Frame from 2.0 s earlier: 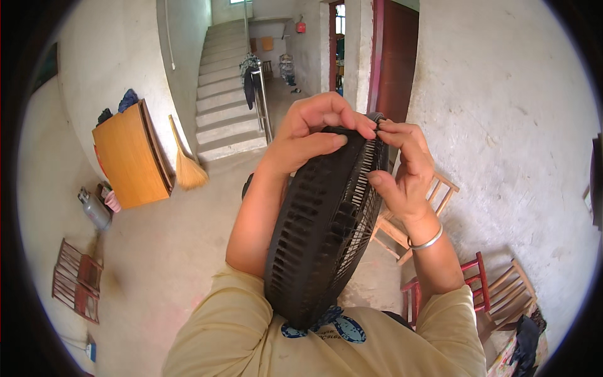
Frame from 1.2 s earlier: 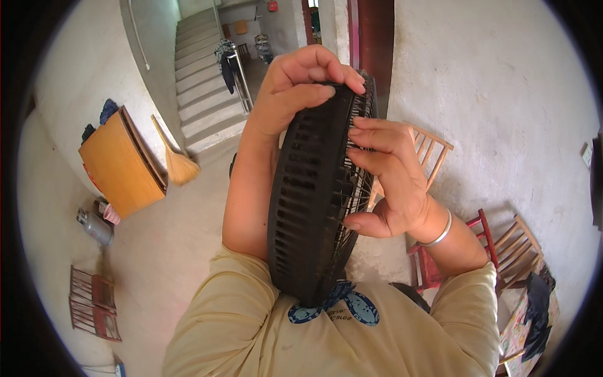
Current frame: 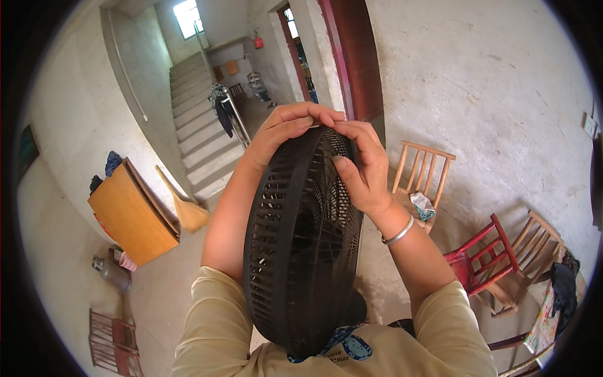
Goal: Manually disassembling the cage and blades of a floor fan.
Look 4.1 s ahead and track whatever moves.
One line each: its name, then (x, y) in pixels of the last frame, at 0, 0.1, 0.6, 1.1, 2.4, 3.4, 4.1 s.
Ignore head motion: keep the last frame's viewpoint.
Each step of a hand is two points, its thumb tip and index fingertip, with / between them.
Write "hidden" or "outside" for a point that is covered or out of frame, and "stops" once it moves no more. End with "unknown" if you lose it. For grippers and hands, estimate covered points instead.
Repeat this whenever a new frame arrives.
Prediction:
round black wire front fan grille: (334, 226) (334, 227) (342, 224) (341, 234) (381, 229) (397, 215) (363, 230)
black pedestal fan with grey blades: (281, 236) (281, 233) (294, 239) (294, 244) (327, 243) (338, 245) (317, 236)
left hand: (308, 119)/(330, 127) (308, 118)/(330, 127) (330, 97)/(349, 123) (318, 92)/(345, 119) (321, 91)/(340, 104) (320, 97)/(334, 104) (326, 119)/(330, 120)
right hand: (333, 159)/(342, 128) (334, 160)/(344, 130) (338, 157)/(348, 133) (337, 164)/(345, 137) (336, 123)/(329, 126) (359, 127)/(353, 119) (340, 272)/(350, 196)

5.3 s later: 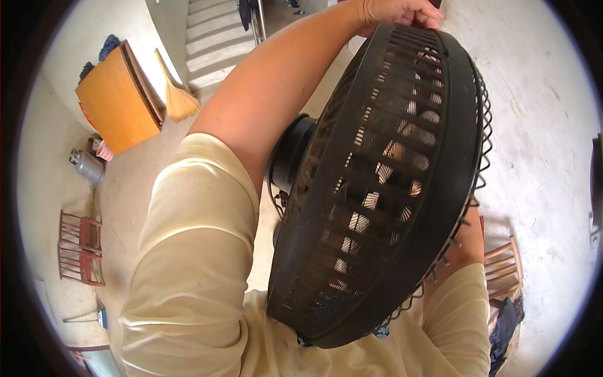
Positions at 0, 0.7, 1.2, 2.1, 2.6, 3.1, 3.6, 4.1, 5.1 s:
round black wire front fan grille: (479, 160) (425, 204) (412, 200) (412, 210) (404, 186) (430, 224) (421, 232) (412, 261) (455, 217)
black pedestal fan with grey blades: (372, 184) (298, 180) (281, 171) (322, 173) stops
left hand: (439, 11)/(438, 35) (502, 99)/(504, 96) (480, 103)/(482, 94) (365, 320)/(370, 117) (302, 338)/(292, 180) (261, 274)/(165, 176) (282, 320)/(253, 305) (327, 285)/(328, 288) (407, 261)/(407, 233)
right hand: (438, 63)/(420, 59) (446, 81)/(431, 82) (462, 101)/(437, 99) (485, 175)/(475, 167) (476, 134)/(468, 151) (481, 109)/(481, 133) (442, 204)/(451, 204) (439, 258)/(443, 251) (488, 267)/(484, 254)

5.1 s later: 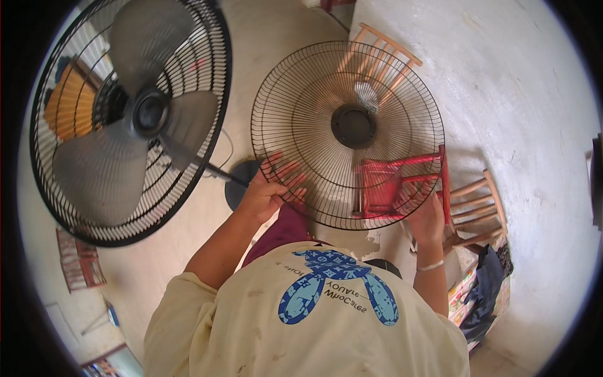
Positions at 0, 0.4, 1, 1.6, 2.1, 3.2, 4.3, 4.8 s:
round black wire front fan grille: (351, 129) (348, 96) (301, 134) (287, 118) (292, 130) (283, 136) stops
left hand: (285, 190)/(283, 156) (285, 140)/(284, 112) (263, 143)/(267, 143) (284, 181)/(285, 185) (320, 173)/(319, 177) (324, 172)/(325, 176) (216, 171)/(208, 178) (203, 163)/(207, 169)
right hand: (428, 198)/(424, 182) (404, 141)/(404, 127) (333, 104)/(332, 104) (307, 95)/(303, 91) (303, 108)/(297, 105) (319, 107)/(319, 107) (266, 88)/(258, 92) (241, 75)/(234, 80)

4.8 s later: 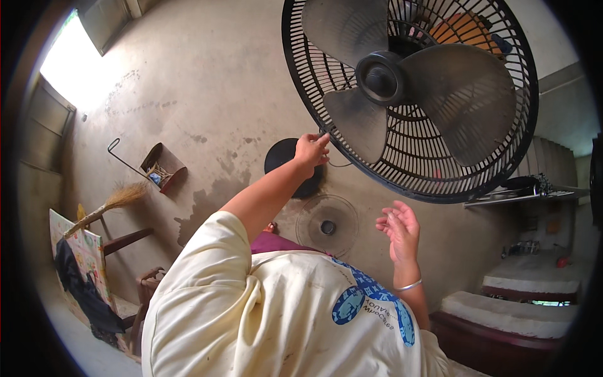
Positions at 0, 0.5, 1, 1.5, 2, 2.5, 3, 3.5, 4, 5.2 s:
left hand: (329, 135)/(323, 138) (322, 144)/(319, 152) (341, 107)/(350, 99) (357, 102)/(355, 100) (367, 97)/(369, 99) (363, 100)/(365, 99) (312, 124)/(312, 132) (322, 95)/(322, 95) (308, 118)/(314, 123) (321, 142)/(324, 146)
right hand: (391, 213)/(391, 204) (387, 208)/(385, 199) (384, 150)/(386, 143) (387, 145)/(386, 145) (385, 150)/(385, 146) (387, 149)/(385, 141) (389, 150)/(387, 142) (377, 144)/(375, 134) (368, 140)/(366, 135) (359, 133)/(358, 126)

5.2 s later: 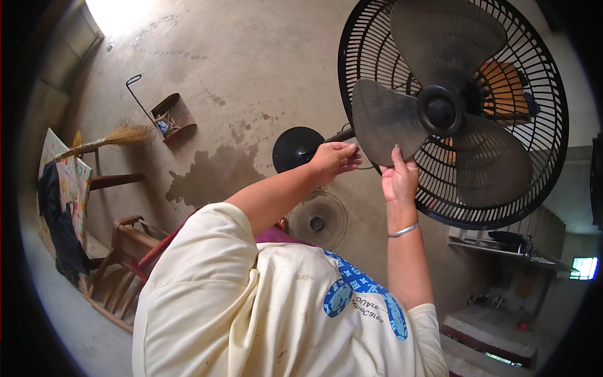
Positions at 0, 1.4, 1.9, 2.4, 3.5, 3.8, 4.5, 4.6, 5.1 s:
black pedestal fan with grey blades: (445, 111) (444, 125) (444, 125) (444, 125) (444, 125) (444, 125) hidden hidden hidden
left hand: (355, 142)/(357, 147) (490, 144)/(494, 135) (494, 159)/(497, 152) (462, 145)/(483, 135) (278, 159)/(289, 145) (270, 177)/(274, 161) (440, 176)/(438, 172) (458, 193)/(456, 190) (480, 220)/(481, 218)
right hand: (397, 146)/(397, 139) (516, 227)/(537, 222) (492, 222)/(518, 214) (454, 266)/(472, 258) (465, 300)/(470, 297) (466, 294)/(469, 292) (430, 303)/(427, 303) (425, 313)/(423, 312) (477, 306)/(476, 306)

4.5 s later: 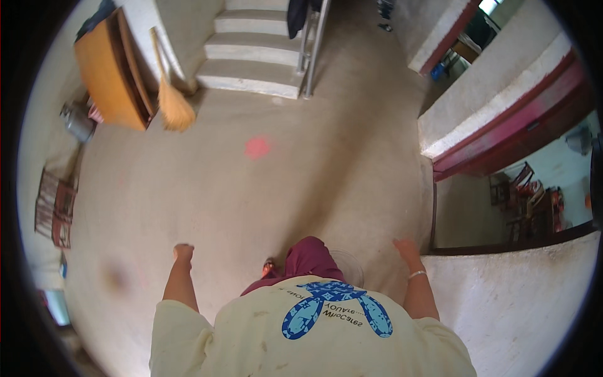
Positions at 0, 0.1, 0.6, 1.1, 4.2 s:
left hand: (194, 249)/(191, 245) (207, 207)/(205, 204) (253, 115)/(249, 114) (330, 59)/(330, 59) outside
right hand: (396, 244)/(396, 245) (412, 242)/(409, 246) (424, 99)/(423, 101) (441, 132)/(441, 132) outside

